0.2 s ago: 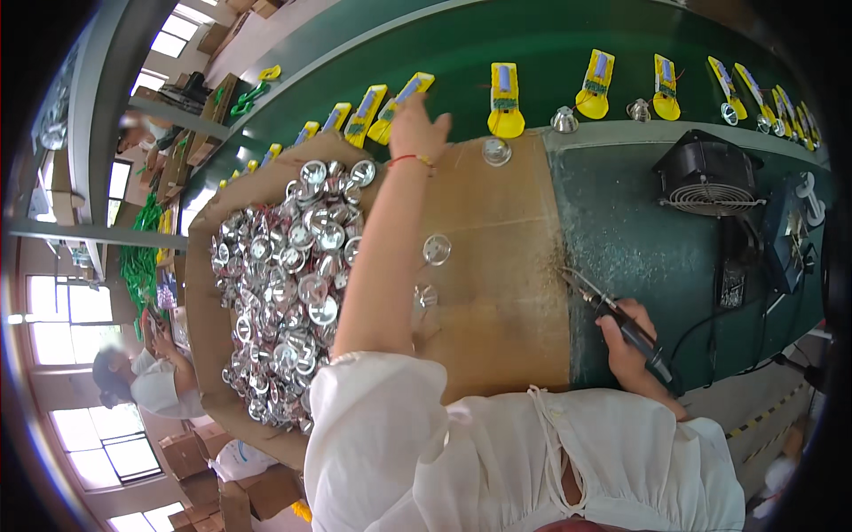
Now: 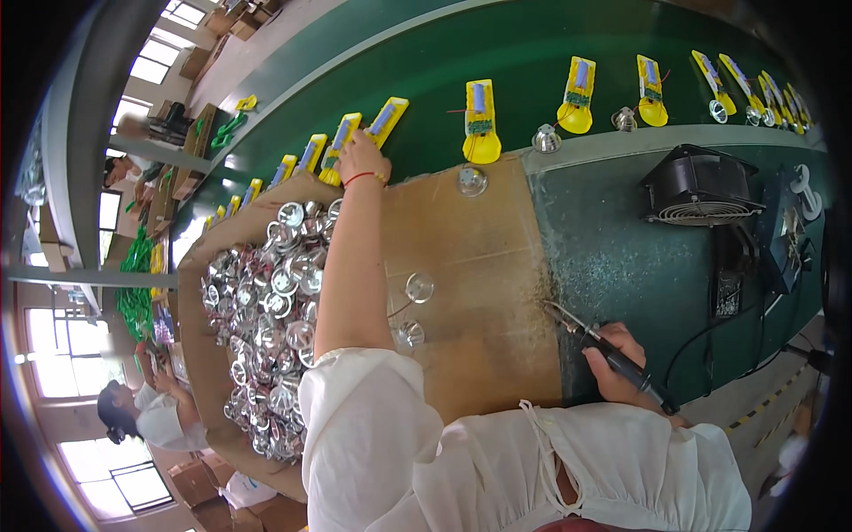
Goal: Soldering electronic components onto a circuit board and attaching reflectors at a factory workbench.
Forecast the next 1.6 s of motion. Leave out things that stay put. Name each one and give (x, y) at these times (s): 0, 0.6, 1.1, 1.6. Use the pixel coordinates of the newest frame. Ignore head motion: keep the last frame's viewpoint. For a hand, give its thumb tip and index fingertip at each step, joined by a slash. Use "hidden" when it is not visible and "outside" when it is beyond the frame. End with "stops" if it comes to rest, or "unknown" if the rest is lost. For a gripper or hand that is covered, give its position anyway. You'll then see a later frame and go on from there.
yellow flashlight housing with battery and circuit board: (379, 129) (488, 296) stops
black soldering iron: (618, 360) (618, 344) (626, 345) (619, 371)
silver reflector with wires: (419, 287) (419, 287) (448, 338) (448, 357)
left hand: (378, 154)/(363, 136) (483, 314)/(436, 284) (459, 340)/(451, 336) (454, 325)/(446, 325)
right hand: (590, 348)/(599, 338) (597, 336)/(604, 329) (601, 332)/(606, 324) (590, 361)/(596, 349)

